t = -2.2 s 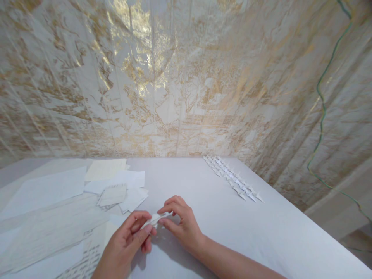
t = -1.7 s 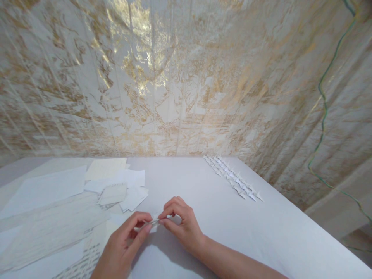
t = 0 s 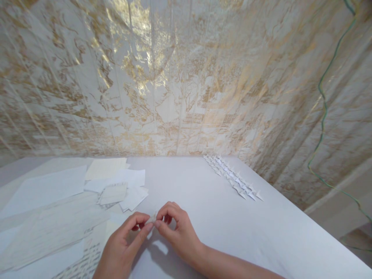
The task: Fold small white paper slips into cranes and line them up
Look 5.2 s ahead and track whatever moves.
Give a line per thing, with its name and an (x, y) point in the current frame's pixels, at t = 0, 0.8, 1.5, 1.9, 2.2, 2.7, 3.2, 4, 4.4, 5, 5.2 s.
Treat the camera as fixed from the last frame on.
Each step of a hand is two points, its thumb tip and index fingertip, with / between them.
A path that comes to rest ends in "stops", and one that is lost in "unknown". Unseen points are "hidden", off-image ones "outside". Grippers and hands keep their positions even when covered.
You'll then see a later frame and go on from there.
white paper crane: (153, 221) (153, 228) (152, 227) (152, 224) (152, 227) (153, 224) (153, 223) (156, 222) (156, 226) (154, 229) (154, 223)
left hand: (152, 224)/(150, 229) (154, 224)/(149, 234) (152, 224)/(147, 232) (153, 221)/(150, 230) (151, 222)/(148, 230) (151, 222)/(149, 228) (151, 222)/(149, 227) (156, 226)/(154, 234) (154, 226)/(148, 241) stops

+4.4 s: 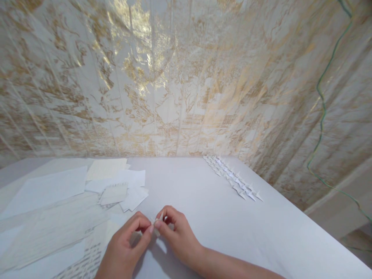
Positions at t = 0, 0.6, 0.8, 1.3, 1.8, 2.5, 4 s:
left hand: (154, 226)/(148, 241) (152, 226)/(145, 241) (156, 228)/(148, 240) (149, 225)/(141, 235) (155, 224)/(150, 232) (154, 225)/(151, 231) (155, 222)/(151, 236)
right hand: (152, 222)/(157, 229) (152, 224)/(160, 228) (152, 223)/(160, 227) (150, 227)/(158, 221) (154, 220)/(158, 223) (152, 220)/(154, 225) (153, 225)/(150, 228)

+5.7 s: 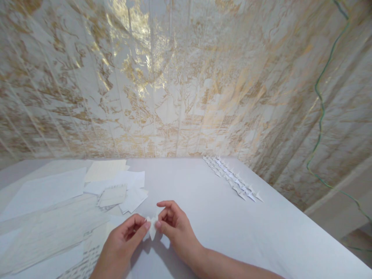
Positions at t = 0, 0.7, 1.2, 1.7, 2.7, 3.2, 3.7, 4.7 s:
left hand: (152, 221)/(144, 235) (149, 221)/(144, 237) (155, 224)/(151, 233) (152, 222)/(148, 229) (152, 224)/(146, 228) (152, 225)/(149, 230) (153, 225)/(148, 231) (158, 231)/(142, 243)
right hand: (153, 225)/(157, 209) (153, 225)/(157, 227) (151, 226)/(161, 217) (153, 224)/(157, 227) (152, 228)/(161, 224) (152, 228)/(160, 226) (151, 230)/(161, 223) (153, 221)/(160, 231)

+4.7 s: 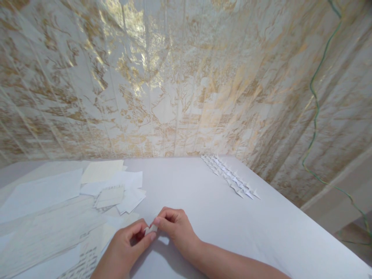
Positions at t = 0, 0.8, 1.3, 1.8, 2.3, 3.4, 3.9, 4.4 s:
white paper crane: (152, 229) (149, 229) (145, 234) (149, 231) (146, 234) (222, 173) (219, 173) (216, 174)
left hand: (156, 230)/(140, 243) (155, 232)/(145, 243) (152, 233)/(149, 239) (154, 233)/(145, 242) (151, 234)/(144, 240) (152, 234)/(151, 235) unknown
right hand: (151, 221)/(158, 231) (152, 225)/(155, 225) (153, 236)/(151, 237) (145, 224)/(151, 237) (141, 235)/(151, 233) (220, 173)/(219, 169) unknown

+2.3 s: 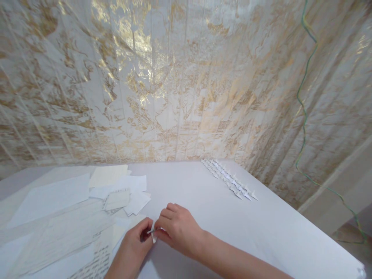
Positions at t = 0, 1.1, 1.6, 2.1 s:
white paper crane: (153, 233) (221, 176) (219, 177) (216, 177)
right hand: (149, 234)/(158, 233) (220, 176)/(219, 172) unknown

